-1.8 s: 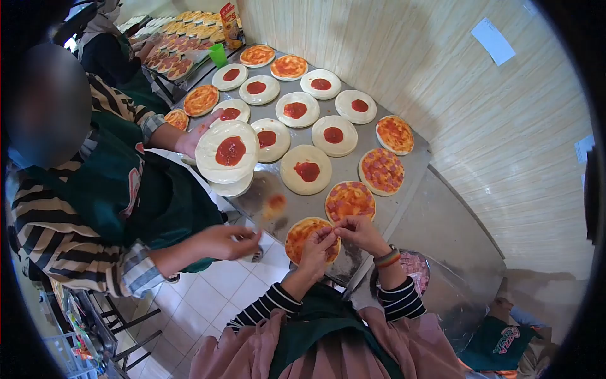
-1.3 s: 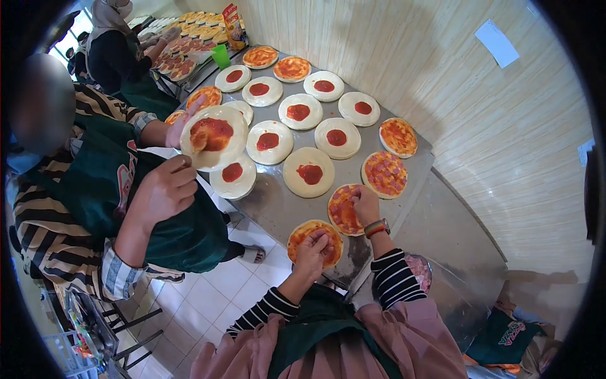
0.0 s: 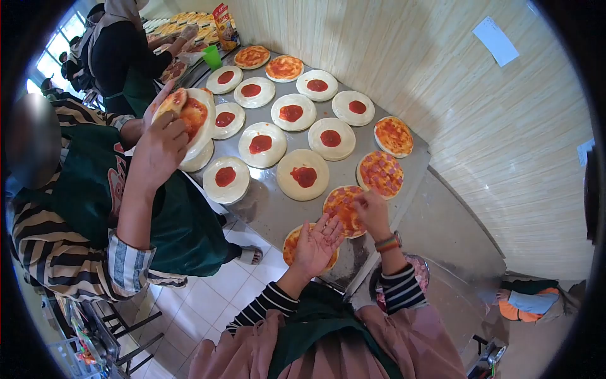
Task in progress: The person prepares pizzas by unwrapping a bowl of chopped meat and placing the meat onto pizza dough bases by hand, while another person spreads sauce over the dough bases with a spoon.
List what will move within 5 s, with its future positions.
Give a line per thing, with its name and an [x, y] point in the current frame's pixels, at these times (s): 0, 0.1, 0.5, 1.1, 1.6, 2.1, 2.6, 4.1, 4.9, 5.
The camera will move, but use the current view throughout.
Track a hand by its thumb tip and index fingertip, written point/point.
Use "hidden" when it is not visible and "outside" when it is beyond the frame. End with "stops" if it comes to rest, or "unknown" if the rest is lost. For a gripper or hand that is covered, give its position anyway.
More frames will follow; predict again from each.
handful of chopped pink meat: [327, 234] [330, 235] [345, 237] [327, 242] [333, 232] [314, 243] [337, 263] [363, 275] [318, 247] [323, 243]
left hand: [309, 222]/[331, 215] [311, 221]/[333, 214] [341, 237]/[346, 229] [335, 239]/[337, 239] [338, 234]/[338, 232] [323, 242]/[322, 239] [346, 263]/[345, 260] [363, 272]/[367, 269] [323, 246]/[327, 238] [326, 244]/[330, 237]
right hand: [357, 205]/[358, 202] [346, 225]/[346, 220] [351, 240]/[352, 235] [365, 208]/[367, 207] [345, 226]/[346, 224] [349, 214]/[350, 212] [397, 305]/[400, 299] [380, 265]/[380, 261] [343, 235]/[346, 231] [335, 244]/[339, 239]

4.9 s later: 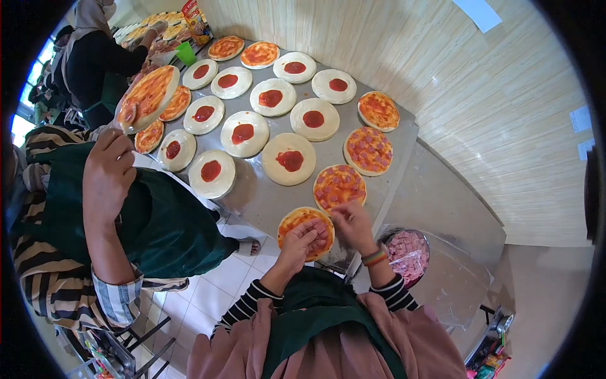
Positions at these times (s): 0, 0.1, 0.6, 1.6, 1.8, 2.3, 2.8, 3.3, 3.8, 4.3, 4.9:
handful of chopped pink meat: [312, 231] [317, 227] [307, 229] [302, 229] [313, 235] [300, 256] [298, 271] [301, 260] [288, 259] stops
left hand: [316, 230]/[320, 221] [319, 227]/[323, 220] [317, 228]/[319, 223] [312, 229]/[313, 225] [317, 235]/[318, 231] [306, 254]/[306, 247] [305, 269]/[304, 265] [306, 260]/[309, 254] [296, 262]/[298, 254] [292, 262]/[293, 256] [295, 266]/[295, 260]
right hand: [336, 216]/[339, 211] [329, 226]/[332, 221] [341, 211]/[343, 208] [333, 216]/[334, 211] [324, 239]/[325, 234] [341, 229]/[342, 226] [331, 229]/[331, 226] [333, 244]/[334, 242] [322, 248]/[325, 244] [322, 218]/[323, 215] [353, 245]/[356, 244]

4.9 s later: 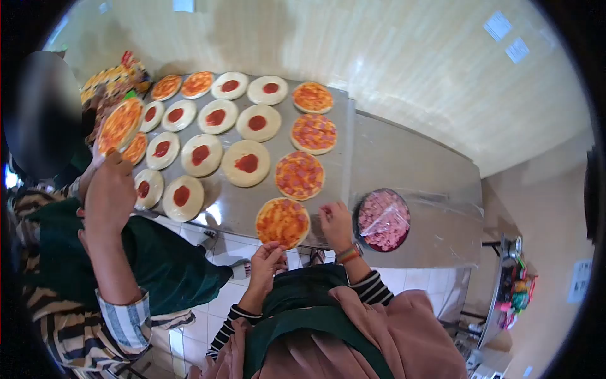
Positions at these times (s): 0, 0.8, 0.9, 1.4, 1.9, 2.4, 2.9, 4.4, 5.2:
handful of chopped pink meat: [273, 249] [295, 250] [295, 250] [319, 246] [347, 239] [310, 251] [278, 266] [266, 266] [259, 269]
left hand: [279, 249]/[278, 245] [303, 250]/[301, 245] [304, 250]/[302, 245] [329, 242]/[330, 238] [344, 223]/[363, 225] [305, 245]/[313, 237] [278, 267]/[280, 257] [267, 267]/[269, 255] [259, 272]/[260, 260]
right hand: [324, 212]/[327, 210] [386, 241]/[399, 231] [387, 241]/[397, 232] [398, 238]/[400, 237] [357, 245]/[357, 233] [325, 231]/[323, 227] [310, 226]/[308, 222] [278, 266]/[279, 258] [286, 243]/[287, 239]

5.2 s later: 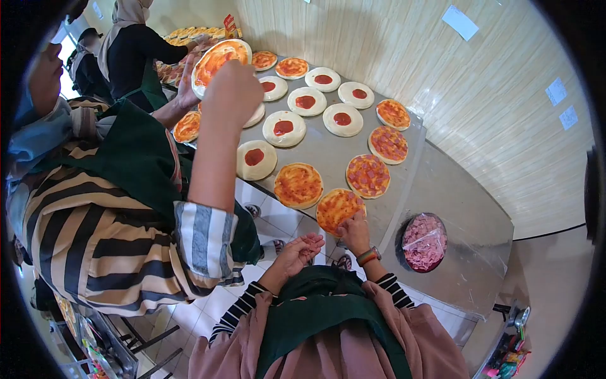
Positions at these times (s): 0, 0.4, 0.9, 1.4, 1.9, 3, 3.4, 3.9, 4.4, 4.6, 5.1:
handful of chopped pink meat: [312, 244] [311, 242] [308, 243] [307, 240] [308, 240] [309, 234] [304, 241] [308, 231] [307, 232] [306, 234] [313, 229]
left hand: [311, 245]/[315, 236] [313, 243]/[315, 234] [305, 240]/[313, 234] [306, 239]/[310, 232] [304, 234]/[310, 230] [311, 231]/[312, 227] [306, 235]/[306, 230] [310, 228]/[310, 224] [309, 226]/[310, 222] [308, 226]/[308, 222] [315, 223]/[316, 220]
right hand: [341, 229]/[344, 226] [324, 245]/[328, 239] [335, 226]/[338, 224] [322, 233]/[325, 227] [328, 219]/[332, 216] [321, 223]/[321, 222] [328, 200]/[328, 199] [315, 226]/[316, 223] [335, 191]/[335, 189] [334, 189]/[335, 187] [329, 216]/[328, 212]

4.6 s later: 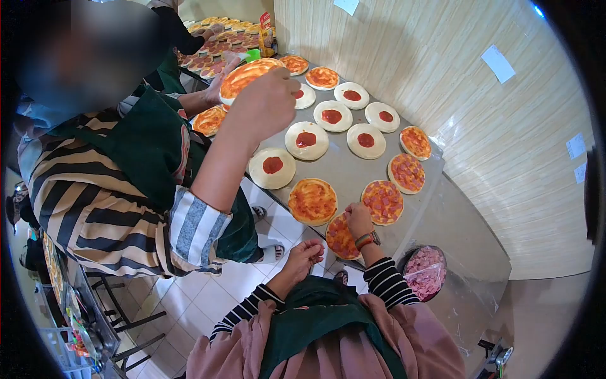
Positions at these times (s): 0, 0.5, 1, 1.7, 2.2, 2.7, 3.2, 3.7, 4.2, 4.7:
handful of chopped pink meat: [314, 252] [322, 248] [321, 251] [337, 257] [332, 259] [335, 254] [330, 252] [328, 254] [322, 253] [315, 257]
left hand: [318, 245]/[318, 241] [324, 243]/[325, 240] [322, 246]/[326, 241] [339, 252]/[343, 249] [336, 254]/[337, 251] [339, 252]/[339, 248] [333, 253]/[337, 241] [334, 256]/[339, 247] [322, 254]/[327, 245] [318, 254]/[322, 249]
right hand: [348, 212]/[350, 210] [340, 238]/[339, 234] [357, 212]/[359, 210] [349, 252]/[351, 250] [366, 228]/[368, 226] [350, 250]/[352, 247] [364, 236]/[365, 233] [338, 256]/[341, 249] [347, 241]/[349, 238] [356, 237]/[361, 236]

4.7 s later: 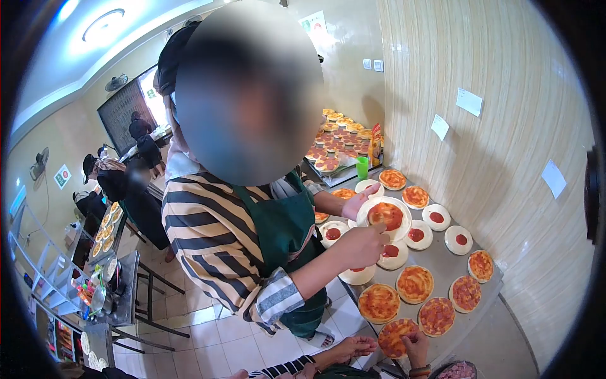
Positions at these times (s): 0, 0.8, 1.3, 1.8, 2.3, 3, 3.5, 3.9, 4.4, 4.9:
handful of chopped pink meat: [364, 346] [354, 344] [351, 342] [354, 343] [363, 341] [364, 341] [364, 338] [374, 342] stops
left hand: [368, 344]/[372, 342] [362, 337]/[366, 338] [359, 338]/[362, 338] [360, 340]/[361, 338] [369, 339]/[371, 338] [365, 341]/[371, 335] [365, 338]/[372, 331] [375, 343]/[381, 336] stops
right hand: [404, 339]/[408, 339] [401, 336]/[404, 337] [411, 331]/[414, 332] [410, 327]/[413, 326] [390, 332]/[393, 329] [399, 330]/[402, 328] [392, 330]/[394, 326] [380, 345]/[386, 342] [398, 342]/[401, 341] [397, 338]/[400, 334]

